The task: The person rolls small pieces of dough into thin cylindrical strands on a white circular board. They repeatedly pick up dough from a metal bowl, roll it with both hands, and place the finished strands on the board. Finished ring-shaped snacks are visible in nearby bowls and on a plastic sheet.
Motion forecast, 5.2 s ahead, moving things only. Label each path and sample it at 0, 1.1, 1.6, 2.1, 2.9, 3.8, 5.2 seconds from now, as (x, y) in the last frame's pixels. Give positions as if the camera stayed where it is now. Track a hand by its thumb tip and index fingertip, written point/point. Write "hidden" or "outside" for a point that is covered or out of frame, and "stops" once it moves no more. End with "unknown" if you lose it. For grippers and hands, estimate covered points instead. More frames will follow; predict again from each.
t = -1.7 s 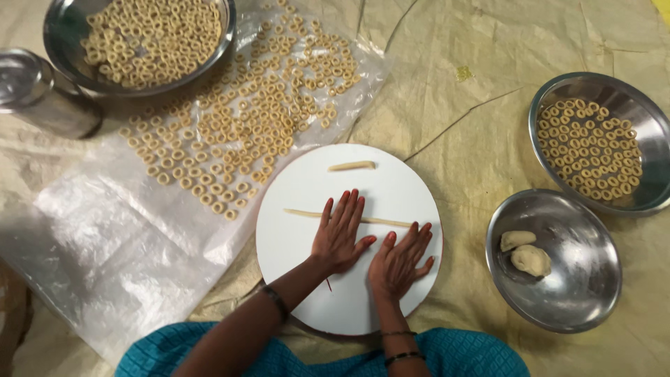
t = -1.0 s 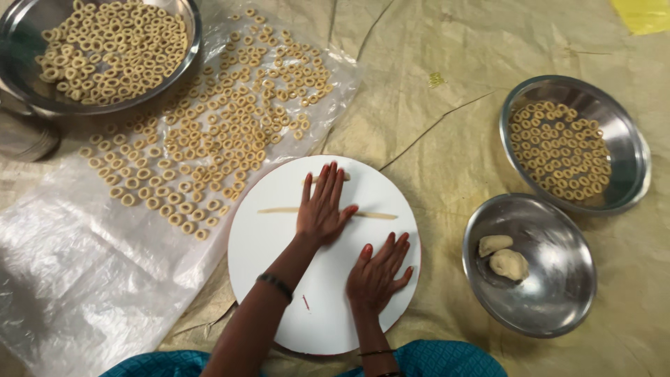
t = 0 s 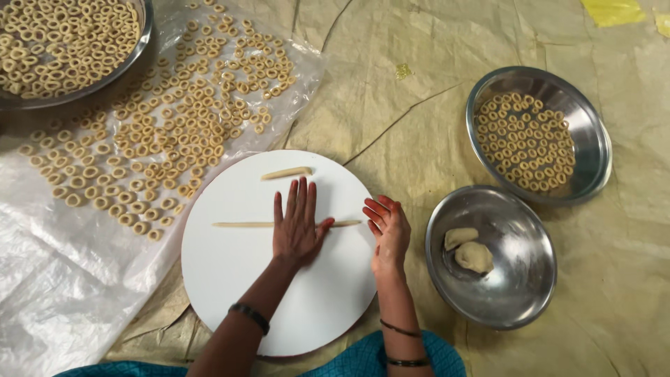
long thin dough strand: (288, 224) (289, 220) (292, 237) (291, 217) (295, 245) (293, 247) (302, 213)
left hand: (333, 218)/(310, 183) (352, 201)/(329, 166) (356, 247)/(337, 206) (373, 195)/(349, 162) (382, 253)/(362, 213) (370, 257)/(357, 219) (346, 188)/(323, 150)
right hand: (399, 205)/(379, 199) (422, 205)/(402, 199) (419, 204)/(399, 198) (420, 204)/(400, 197) (420, 206)/(400, 199) (425, 205)/(404, 198) (413, 201)/(390, 196)

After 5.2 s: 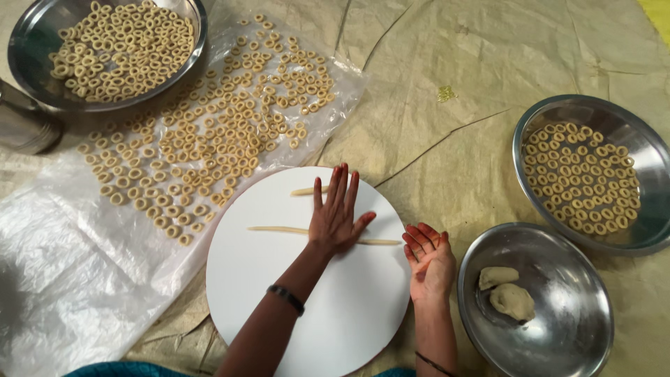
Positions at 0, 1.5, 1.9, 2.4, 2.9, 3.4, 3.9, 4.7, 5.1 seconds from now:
long thin dough strand: (326, 236) (325, 258) (325, 263) (327, 240) (329, 267) (328, 240) (328, 266) (323, 268) (326, 257)
left hand: (373, 213)/(353, 172) (354, 256)/(334, 212) (359, 266)/(333, 222) (363, 217)/(341, 179) (341, 258)/(317, 218) (345, 207)/(320, 173) (320, 247)/(296, 209) (316, 255)/(292, 217) (310, 225)/(284, 189)

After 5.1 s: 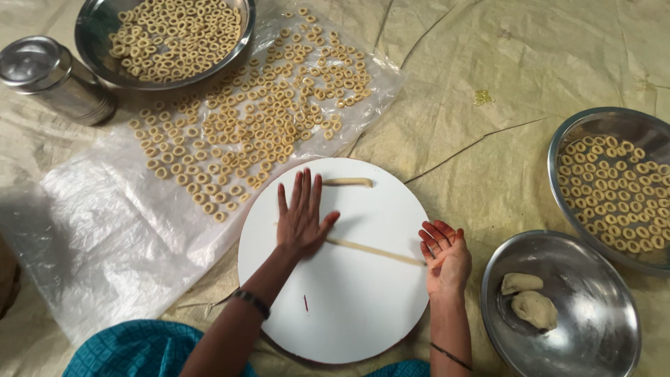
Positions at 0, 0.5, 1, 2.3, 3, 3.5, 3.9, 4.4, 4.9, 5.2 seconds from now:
long thin dough strand: (351, 245) (353, 235) (353, 243) (355, 220) (342, 255) (349, 221) (339, 257) (348, 220) (343, 249) (350, 242)
left hand: (338, 213)/(316, 176) (340, 200)/(320, 164) (375, 237)/(356, 197) (412, 201)/(393, 163) (409, 288)/(394, 242) (423, 215)/(406, 175) (415, 303)/(405, 253) (440, 208)/(422, 172) (416, 277)/(406, 232) (393, 241)/(382, 198)
right hand: (462, 232)/(436, 223) (465, 231)/(439, 224) (468, 233)/(442, 224) (476, 237)/(452, 227) (483, 238)/(458, 227) (482, 237)/(459, 226) (487, 240)/(463, 229) (491, 239)/(468, 228) (488, 239)/(465, 227) (486, 236)/(462, 226)

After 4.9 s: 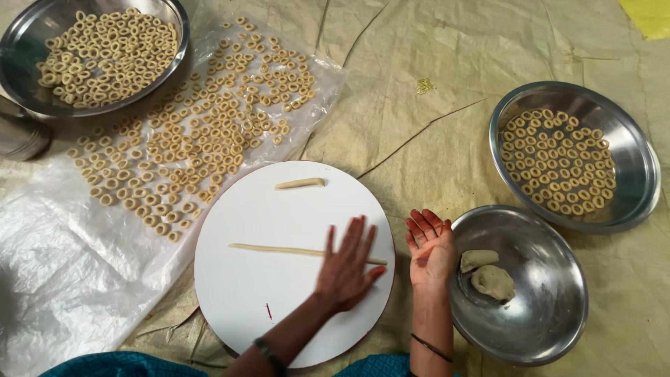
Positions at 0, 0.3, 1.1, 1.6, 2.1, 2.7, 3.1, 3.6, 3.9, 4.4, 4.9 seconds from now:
long thin dough strand: (308, 251) (314, 242) (308, 264) (312, 225) (309, 266) (311, 229) (311, 268) (313, 225) (314, 251) (313, 257) (313, 239)
left hand: (383, 269)/(369, 225) (358, 236)/(342, 196) (342, 265)/(323, 224) (338, 184)/(317, 148) (304, 253)/(283, 215) (309, 191)/(284, 156) (297, 257)/(275, 216) (293, 177)/(264, 148) (294, 226)/(270, 191) (335, 241)/(312, 201) (335, 210)/(314, 172)
right hand: (448, 222)/(426, 213) (446, 219)/(423, 212) (441, 220)/(418, 215) (436, 218)/(414, 213) (436, 220)/(414, 215) (431, 218)/(408, 215) (434, 219)/(410, 214) (431, 217)/(408, 212) (433, 218)/(409, 213) stops

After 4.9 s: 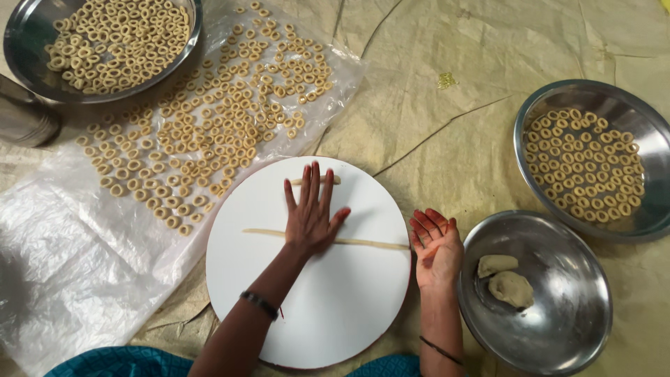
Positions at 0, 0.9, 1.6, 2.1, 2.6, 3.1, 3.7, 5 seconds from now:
long thin dough strand: (328, 240) (331, 226) (328, 258) (327, 255) (327, 267) (327, 267) (327, 267) (291, 256)
white circular board: (309, 262) (309, 262) (309, 262) (309, 262) (321, 260) (323, 259) (326, 276) (257, 278)
left hand: (348, 209)/(328, 169) (385, 210)/(368, 170) (384, 256)/(365, 214) (286, 286)/(248, 253) (293, 321)/(248, 283) (294, 318)/(237, 279) (215, 233)/(228, 222) (247, 244)/(251, 239)
right hand: (453, 221)/(429, 214) (458, 221)/(434, 212) (458, 221)/(434, 212) (411, 225)/(405, 224) (372, 292)/(385, 274) (384, 319)/(418, 289) (399, 339)/(409, 318) (305, 257)/(306, 250)

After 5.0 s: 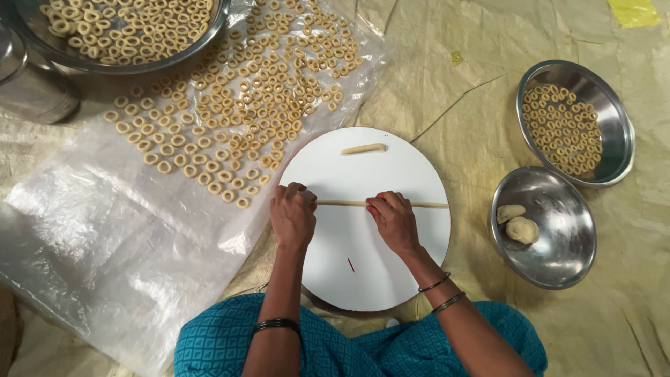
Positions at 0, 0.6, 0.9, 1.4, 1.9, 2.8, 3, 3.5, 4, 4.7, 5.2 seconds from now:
long thin dough strand: (375, 204) (365, 204) (364, 201) (370, 208) (370, 233) (376, 222) (377, 226) (375, 195) (380, 216) (380, 217) (379, 203)
left hand: (310, 204)/(313, 198) (298, 194)/(302, 192) (287, 202)/(297, 187) (308, 199)/(302, 183) (315, 198)/(307, 181) (318, 197)/(309, 179) (321, 196)/(311, 179) (320, 195)/(311, 178) stops
right hand: (368, 209)/(368, 203) (359, 207)/(359, 200) (364, 206)/(362, 196) (405, 180)/(416, 155) (404, 228)/(414, 201) (413, 208)/(421, 181) (416, 207)/(424, 181) (414, 162)/(424, 139) (434, 196)/(441, 171) (425, 192)/(431, 169) (390, 165)/(404, 143)

